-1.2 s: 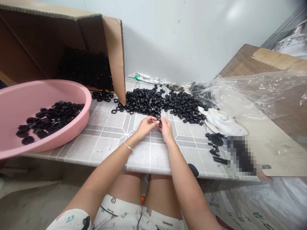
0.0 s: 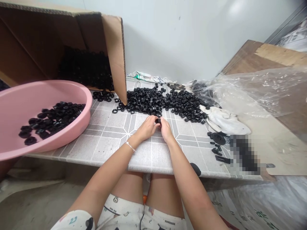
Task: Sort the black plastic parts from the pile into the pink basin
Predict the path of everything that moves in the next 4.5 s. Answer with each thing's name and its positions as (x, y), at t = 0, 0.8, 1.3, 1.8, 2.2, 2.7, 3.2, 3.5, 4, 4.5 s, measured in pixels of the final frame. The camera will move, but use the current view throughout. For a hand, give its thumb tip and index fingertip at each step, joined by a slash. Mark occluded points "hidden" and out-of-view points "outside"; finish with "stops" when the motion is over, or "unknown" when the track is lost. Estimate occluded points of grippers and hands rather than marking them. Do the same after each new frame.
black plastic cap with nut: (157, 121) (142, 103) (154, 119) (156, 120) (144, 106) (78, 97) hidden hidden hidden hidden
left hand: (159, 125)/(159, 122) (141, 105)/(142, 104) (155, 119)/(152, 121) (158, 120)/(154, 126) (145, 107)/(144, 106) (80, 98)/(85, 95) (151, 113)/(152, 112) (155, 126)/(162, 122) (155, 124)/(158, 123) (154, 122)/(153, 115)
right hand: (161, 116)/(158, 123) (169, 115)/(162, 124) (156, 119)/(154, 122) (159, 118)/(157, 124) (165, 116)/(157, 120) (158, 118)/(152, 124) (172, 118)/(171, 115) (177, 119)/(178, 112) (173, 116)/(172, 114) (162, 109)/(162, 111)

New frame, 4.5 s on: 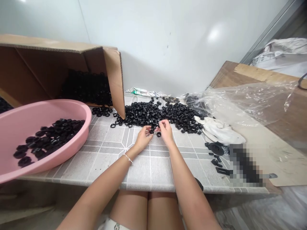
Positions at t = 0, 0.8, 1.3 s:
small black plastic cap: (159, 125) (154, 128) (153, 129)
right hand: (160, 122)/(160, 123) (154, 131)/(154, 127) (154, 132)/(154, 129)

